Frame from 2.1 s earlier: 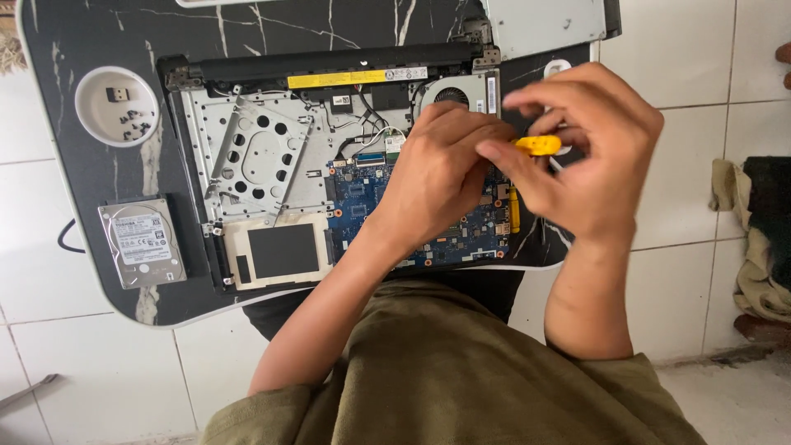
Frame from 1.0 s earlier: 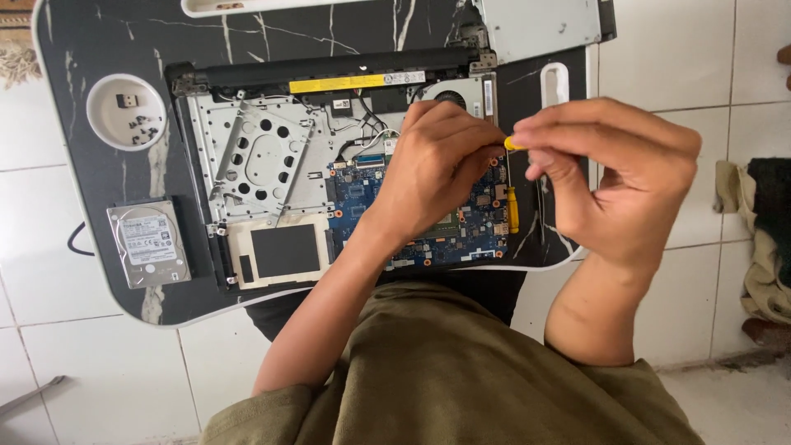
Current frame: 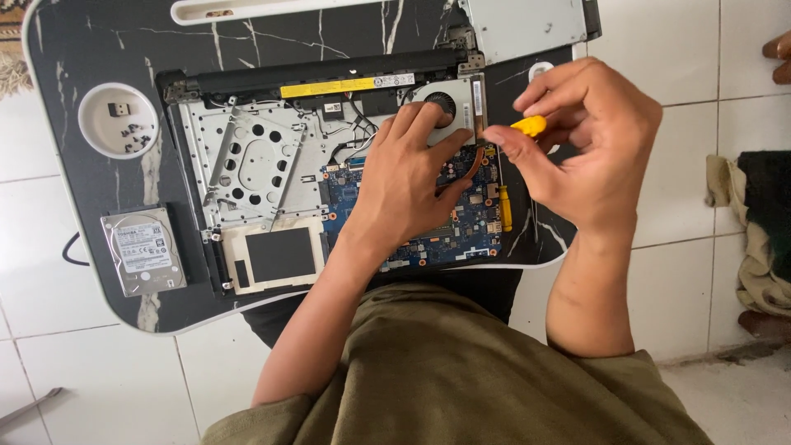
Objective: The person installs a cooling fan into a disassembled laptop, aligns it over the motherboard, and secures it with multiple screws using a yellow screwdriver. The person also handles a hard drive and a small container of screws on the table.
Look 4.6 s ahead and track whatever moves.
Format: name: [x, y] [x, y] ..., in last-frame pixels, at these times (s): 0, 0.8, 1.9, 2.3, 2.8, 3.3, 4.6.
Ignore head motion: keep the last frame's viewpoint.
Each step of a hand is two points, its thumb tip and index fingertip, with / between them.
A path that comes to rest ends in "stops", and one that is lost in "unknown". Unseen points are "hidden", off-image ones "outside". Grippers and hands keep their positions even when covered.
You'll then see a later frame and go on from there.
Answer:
yellow-handled screwdriver: [522, 129] [506, 133] [518, 138] [504, 134] [516, 127] [511, 145] [532, 136]
right hand: [485, 127]/[538, 118] [491, 145]/[508, 108] [471, 128]/[535, 134] [504, 136]/[492, 126] [472, 136]/[516, 113] [488, 156]/[502, 138] [489, 133]/[548, 134]

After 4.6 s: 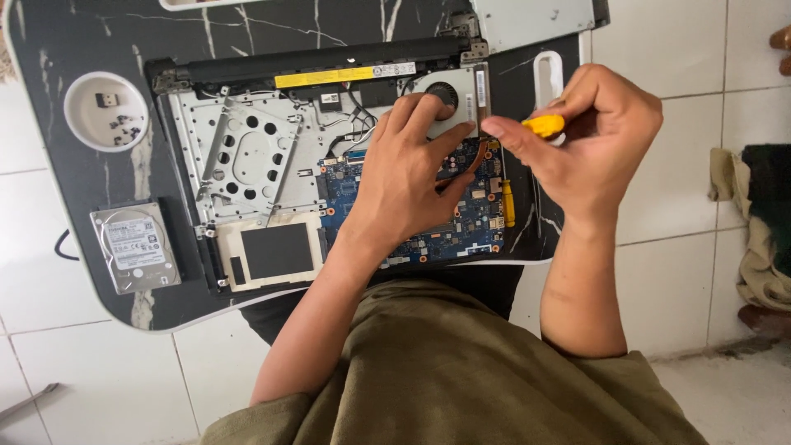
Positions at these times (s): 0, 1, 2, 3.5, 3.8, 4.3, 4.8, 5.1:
yellow-handled screwdriver: [534, 127] [531, 124] [521, 133] [511, 127] [528, 123] [516, 125] [540, 127] [524, 134]
left hand: [469, 172]/[467, 126] [471, 171]/[469, 128] [472, 173]/[470, 128] [474, 172]/[472, 127] [473, 176]/[471, 129] [473, 173]/[470, 130] [452, 174]/[437, 134] [424, 180]/[401, 146]
right hand: [490, 124]/[551, 125] [520, 113]/[543, 101] [483, 132]/[517, 115] [500, 131]/[509, 111] [492, 122]/[544, 118] [515, 125]/[511, 113] [493, 131]/[524, 109] [507, 140]/[515, 122]

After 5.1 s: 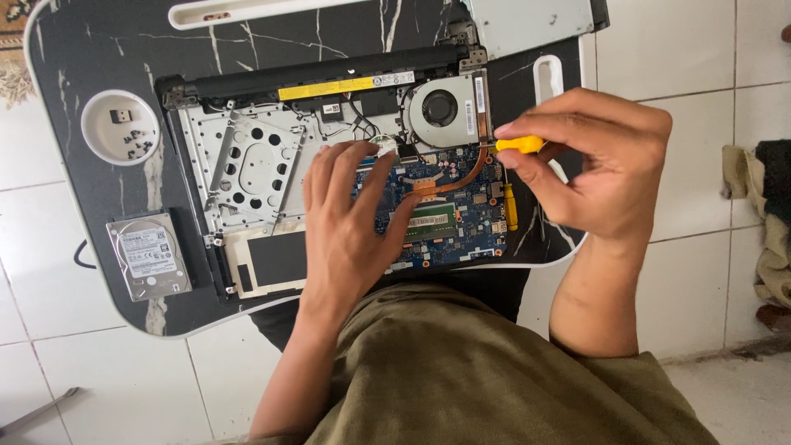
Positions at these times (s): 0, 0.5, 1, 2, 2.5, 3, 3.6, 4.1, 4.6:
yellow-handled screwdriver: [512, 145] [513, 131] [586, 92] [498, 122] [487, 124] [483, 127] [483, 125] [491, 122] [532, 63]
left hand: [418, 190]/[394, 158] [409, 194]/[382, 163] [404, 197]/[376, 161] [401, 198]/[374, 164] [400, 196]/[375, 163] [401, 195]/[375, 164] [90, 148]/[87, 126] [130, 148]/[116, 135] [126, 143]/[132, 129]
right hand: [495, 150]/[503, 133] [481, 143]/[510, 114] [551, 101]/[542, 83] [507, 119]/[486, 128] [505, 121]/[476, 110] [507, 127]/[451, 94] [500, 125]/[456, 106] [488, 116]/[456, 99] [493, 47]/[478, 38]

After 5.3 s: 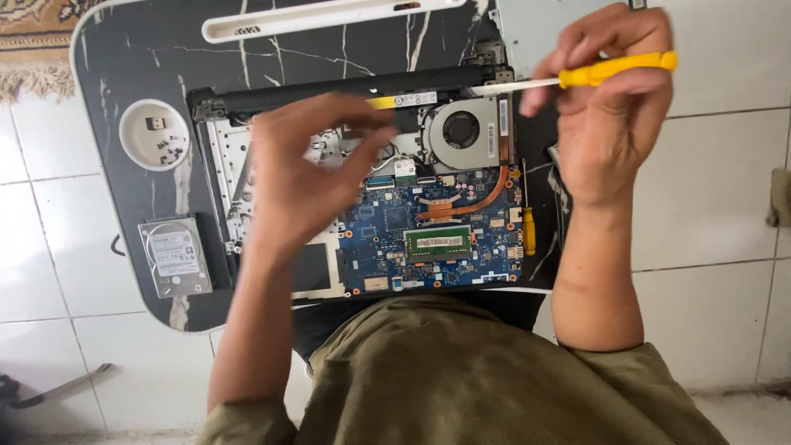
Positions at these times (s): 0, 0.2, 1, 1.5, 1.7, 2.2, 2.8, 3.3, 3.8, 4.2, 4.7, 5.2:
yellow-handled screwdriver: [573, 78] [577, 93] [571, 105] [561, 108] [552, 105] [474, 75] [456, 88] [452, 90] [451, 88] [451, 89] [452, 84] [458, 80]
left hand: [384, 130]/[383, 116] [441, 113]/[435, 88] [448, 122]/[439, 95] [444, 119]/[436, 99] [442, 114]/[437, 96] [439, 111]/[447, 80] [433, 107]/[443, 81] [425, 113]/[441, 85] [420, 117]/[435, 69] [420, 118]/[436, 68] [425, 104]/[447, 95] [432, 100]/[443, 86]
right hand: [630, 68]/[589, 54] [649, 88]/[592, 78] [638, 105]/[582, 97] [622, 112]/[568, 103] [568, 114]/[578, 80] [481, 75]/[443, 44] [461, 80]/[428, 66] [473, 70]/[425, 70] [473, 68]/[427, 65] [462, 78]/[426, 67] [409, 117]/[442, 67] [405, 104]/[459, 71]

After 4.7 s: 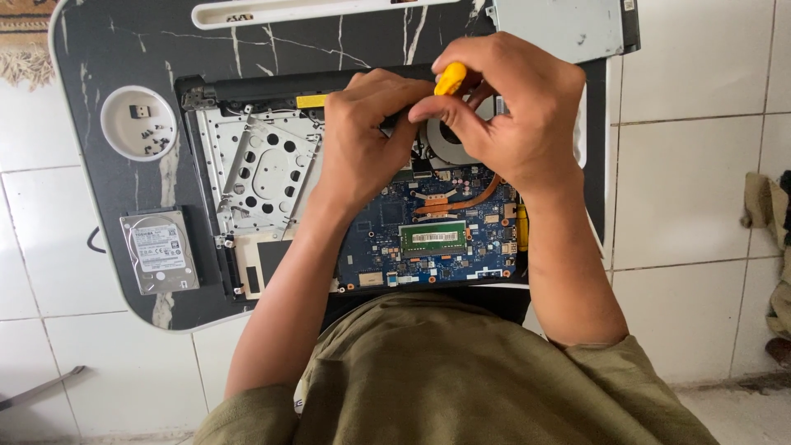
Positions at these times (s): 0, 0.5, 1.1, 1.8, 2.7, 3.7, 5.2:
yellow-handled screwdriver: [447, 83] [454, 79] [439, 83] [448, 84] [466, 82] [455, 85] [443, 95]
left hand: [419, 102]/[441, 94] [426, 98]/[437, 85] [431, 104]/[437, 92] [435, 100]/[438, 92] [428, 104]/[443, 94] [454, 132]/[415, 60] [457, 135]/[417, 64]
right hand: [405, 114]/[438, 66] [403, 101]/[456, 70] [402, 92]/[437, 66] [452, 87]/[445, 54] [415, 104]/[466, 69] [442, 64]/[453, 54] [432, 83]/[439, 73]

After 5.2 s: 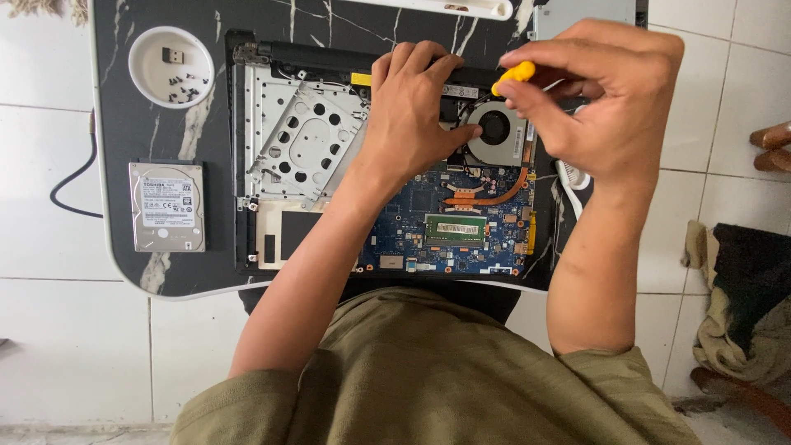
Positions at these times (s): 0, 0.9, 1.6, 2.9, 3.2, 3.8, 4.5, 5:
yellow-handled screwdriver: [508, 80] [511, 75] [518, 76] [514, 69] [510, 75] [575, 59] [568, 91] [572, 96]
left hand: [480, 133]/[459, 60] [480, 132]/[458, 58] [492, 104]/[486, 84] [443, 109]/[473, 54] [443, 107]/[471, 57] [480, 132]/[478, 61] [159, 83]/[165, 73] [152, 87]/[160, 75]
right hand: [500, 68]/[509, 60] [491, 76]/[497, 67] [464, 61]/[536, 72] [506, 49]/[521, 37] [497, 59]/[515, 46] [625, 26]/[622, 20] [607, 47]/[595, 45] [616, 51]/[603, 49]

